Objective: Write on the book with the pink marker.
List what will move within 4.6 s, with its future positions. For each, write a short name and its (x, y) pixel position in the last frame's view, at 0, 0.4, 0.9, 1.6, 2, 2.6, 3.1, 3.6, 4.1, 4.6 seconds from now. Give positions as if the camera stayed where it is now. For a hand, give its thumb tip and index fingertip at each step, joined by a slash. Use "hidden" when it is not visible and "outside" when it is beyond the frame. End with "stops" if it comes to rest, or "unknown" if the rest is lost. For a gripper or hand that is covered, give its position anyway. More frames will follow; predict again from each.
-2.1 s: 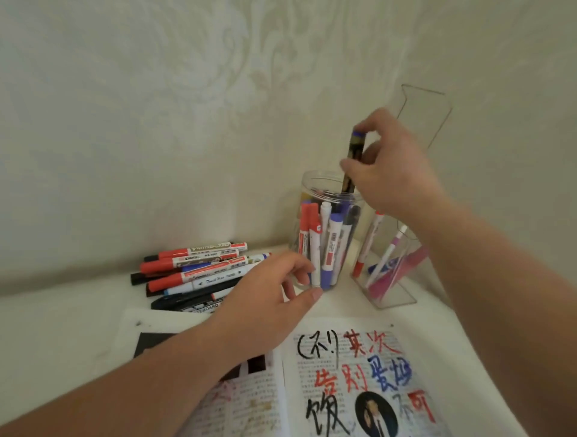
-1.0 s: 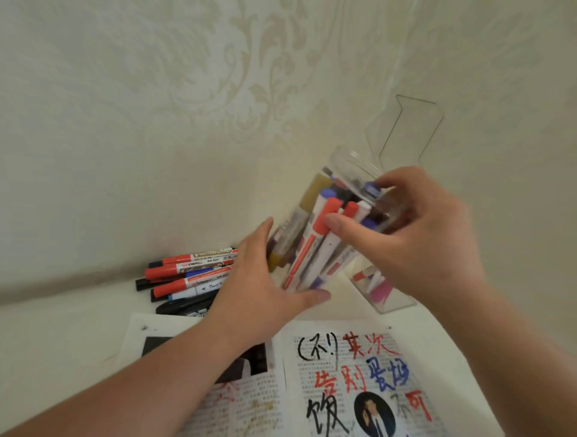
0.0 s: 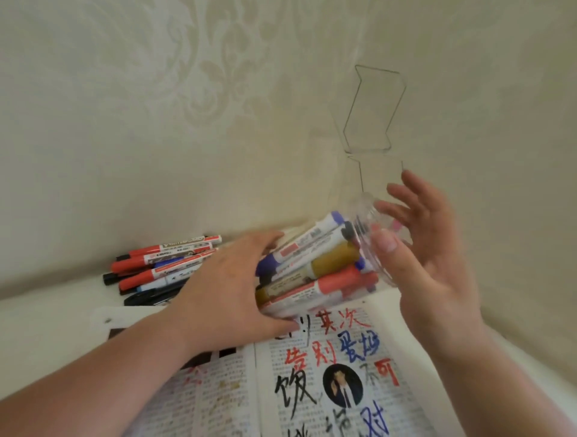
clear plastic jar of markers: (320, 263) (288, 230) (284, 231) (302, 218) stops
pink marker: (320, 253) (320, 253) (320, 253) (320, 253) (375, 241) (338, 263) (328, 267) (377, 280) (434, 370) (458, 389)
large pink marker cap: hidden hidden hidden hidden hidden (307, 260) (294, 275) (275, 287) (297, 310) (310, 337)
small pink marker cap: hidden hidden hidden hidden hidden hidden (349, 244) (405, 228) (467, 311) (482, 328)
left hand: (304, 329)/(290, 229) (304, 293)/(273, 244) (292, 269)/(260, 216) (299, 285)/(293, 228) (300, 287)/(306, 266) (302, 262)/(305, 239) (305, 281)/(318, 271) (308, 292)/(307, 245) (306, 331)/(311, 302) (327, 358)/(325, 322)
right hand: (379, 234)/(400, 173) (278, 226)/(297, 178) (291, 217)/(291, 185) (396, 205)/(398, 208) (404, 212)/(393, 203) (359, 199)/(375, 197) (320, 258)/(315, 255) (373, 229)/(362, 250) (389, 336)/(380, 334) (407, 383)/(412, 378)

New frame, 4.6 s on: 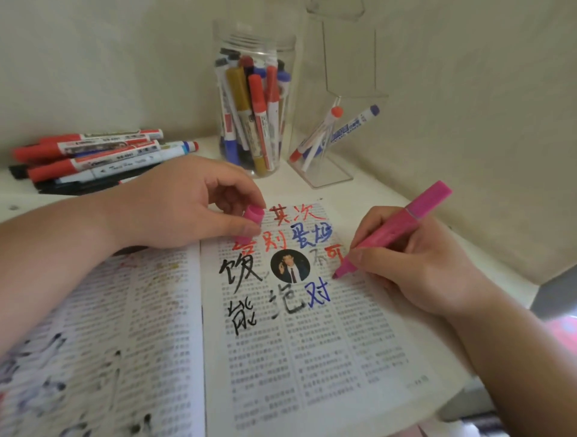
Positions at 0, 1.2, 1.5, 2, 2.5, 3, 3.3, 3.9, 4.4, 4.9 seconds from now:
pink marker: (392, 229) (297, 111) (259, 166) (249, 179) (225, 151) (261, 139) (274, 132) (386, 212) (402, 234) (408, 235)
large pink marker cap: (253, 216) (250, 220) (243, 221) (238, 234) (172, 131) (293, 116) (306, 116) (428, 187) (439, 213) (443, 209)
small pink marker cap: (430, 198) (323, 52) (268, 125) (253, 141) (245, 147) (238, 153) (234, 157) (248, 202) (253, 217) (248, 215)
left hand: (269, 233)/(272, 204) (261, 241)/(260, 218) (259, 235)/(249, 217) (236, 236)/(242, 214) (210, 140)/(217, 136) (238, 161)/(247, 177) (253, 162)/(257, 164) (259, 221)/(268, 185) (272, 231)/(273, 214) (261, 232)/(266, 213)
right hand: (350, 255)/(357, 254) (250, 140)/(281, 171) (218, 196)/(246, 202) (217, 209)/(238, 213) (248, 153)/(260, 160) (277, 114)/(269, 130) (251, 141)/(246, 148) (346, 248)/(347, 235) (344, 251)/(349, 255) (353, 261)/(363, 269)

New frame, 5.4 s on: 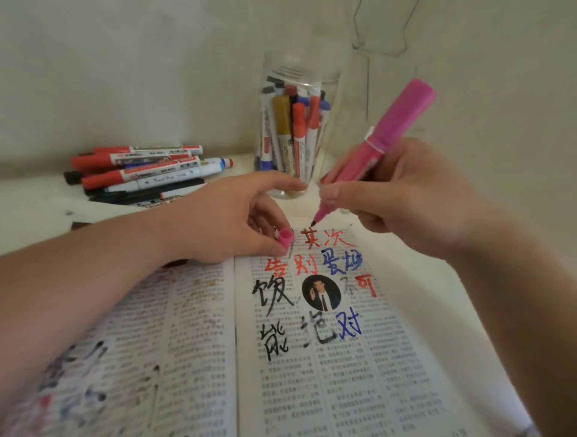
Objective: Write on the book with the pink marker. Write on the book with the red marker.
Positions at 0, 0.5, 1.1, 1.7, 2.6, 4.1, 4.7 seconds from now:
pink marker: (374, 150) (310, 183) (303, 197) (362, 19) (308, 122) (300, 145) (300, 145)
large pink marker cap: (405, 110) (321, 152) (316, 171) outside (312, 94) (301, 116) (301, 116)
small pink marker cap: (285, 239) (284, 239) (294, 171) (307, 82) hidden hidden hidden
white marker with red ends: (356, 153) (356, 153) (356, 153) (356, 153) (356, 153) (349, 152) (384, 73)
red marker cap: (325, 179) (325, 179) (325, 179) (325, 179) (325, 179) (329, 178) (358, 98)
left hand: (284, 254)/(307, 185) (289, 250)/(307, 176) (284, 239)/(306, 173) (288, 192)/(288, 154) (284, 203)/(283, 148) (287, 210)/(288, 149) (286, 201)/(294, 162)
right hand: (321, 197)/(328, 199) (272, 214)/(285, 217) (269, 217)/(278, 204) (357, 1)/outside (293, 33)/(321, 79) (368, 128)/(378, 114) (413, 33)/(418, 45)

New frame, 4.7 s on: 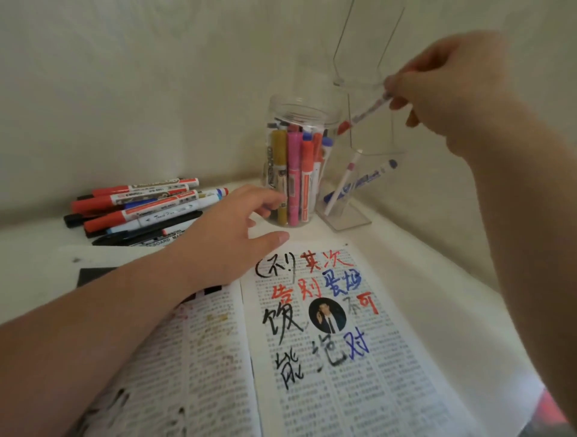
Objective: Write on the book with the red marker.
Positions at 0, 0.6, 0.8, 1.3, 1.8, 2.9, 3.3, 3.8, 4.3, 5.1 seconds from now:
white marker with red ends: (368, 112) (314, 210) (332, 218) (333, 214) (405, 261) (424, 282) (423, 279) (372, 195) (315, 200) (294, 219)
red marker cap: (343, 128) (270, 228) (272, 230) (277, 236) (283, 242) (297, 274) (296, 274) (292, 271) (288, 264) (289, 269)
left hand: (287, 231)/(292, 194) (286, 232)/(302, 227) (308, 231)/(327, 230) (315, 234)/(337, 225) (297, 254)/(306, 232) (315, 296)/(309, 282) (311, 296)/(308, 282) (303, 288)/(300, 277) (298, 279)/(288, 271) (299, 269)/(288, 269)
right hand: (390, 78)/(395, 87) (324, 197)/(334, 200) (305, 220)/(303, 226) (312, 216)/(311, 227) (383, 284)/(378, 282) (396, 304)/(409, 312) (394, 300)/(407, 306) (341, 234)/(343, 233) (292, 217)/(294, 224) (275, 241)/(289, 238)

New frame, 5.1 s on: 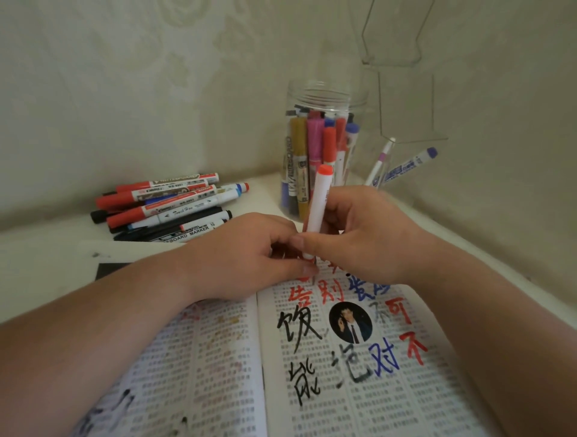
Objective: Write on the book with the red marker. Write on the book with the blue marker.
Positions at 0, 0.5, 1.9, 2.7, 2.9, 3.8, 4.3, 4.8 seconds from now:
clear plastic jar of markers: (321, 149) (321, 149) (333, 120) (327, 186) (324, 188) (304, 153) stops
pink marker: (316, 149) (316, 149) (308, 148) (298, 205) (303, 206) (295, 165) stops
large pink marker cap: (316, 138) (316, 138) hidden hidden hidden (293, 138) stops
white marker with red ends: (316, 214) (311, 221) (404, 162) (401, 109) (368, 122) hidden hidden hidden
red marker cap: (308, 268) (307, 274) (359, 204) (345, 113) hidden hidden hidden hidden
blue and white board marker: (404, 168) (404, 168) (404, 168) (404, 168) (404, 168) (404, 168) (404, 168) (383, 155)
blue marker cap: (359, 192) (359, 192) (359, 192) (359, 192) (359, 192) (359, 192) (359, 192) (378, 176)
left hand: (318, 270)/(306, 269) (313, 268)/(305, 266) (327, 186)/(327, 76) (318, 241)/(318, 134) (322, 243)/(324, 133) (331, 165)/(297, 124) (319, 227)/(313, 232) (325, 276)/(320, 267)
right hand: (291, 238)/(308, 234) (289, 245)/(302, 239) (410, 143)/(461, 104) (419, 119)/(457, 73) (391, 118)/(400, 99) (436, 133)/(427, 123) (400, 123)/(416, 147) (401, 124)/(400, 132)

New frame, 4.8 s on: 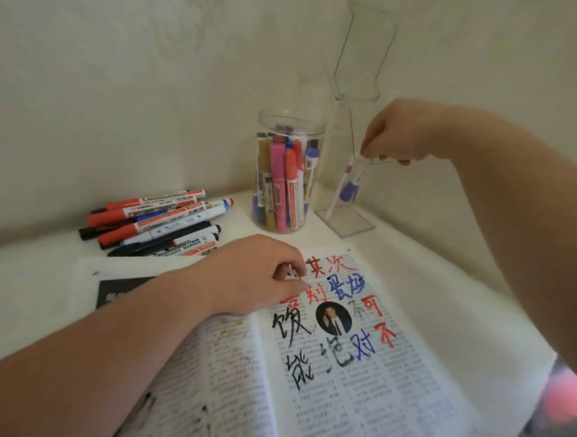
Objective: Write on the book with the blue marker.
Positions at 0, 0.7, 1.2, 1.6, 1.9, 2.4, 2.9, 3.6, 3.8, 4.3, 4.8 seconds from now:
blue and white board marker: (355, 178) (417, 186) (342, 231) (362, 282) (370, 332) (367, 328) (366, 340) (368, 334) (386, 328) (397, 332) (402, 327)
blue marker cap: (349, 192) (350, 201) (305, 232) (276, 253) (290, 268) (300, 280) (302, 289) (300, 291) (299, 292) (317, 306) (316, 310)
open magazine: (261, 347) (274, 356) (276, 349) (272, 351) (273, 364) stops
left hand: (310, 281)/(305, 273) (319, 262)/(311, 225) (314, 245)/(321, 241) (276, 268)/(300, 242) (294, 279)/(309, 240) (312, 295)/(313, 269) (303, 299)/(313, 280) (302, 302)/(311, 283) (306, 307)/(311, 284) (318, 318)/(334, 294) (335, 318)/(335, 289)
right hand: (368, 151)/(367, 157) (417, 163)/(423, 166) (315, 230)/(316, 233) (337, 270)/(358, 283) (332, 358)/(335, 349) (333, 337)/(340, 336) (326, 358)/(334, 358) (331, 358)/(343, 361) (342, 341)/(354, 339) (352, 338)/(356, 339) (358, 340)/(366, 340)

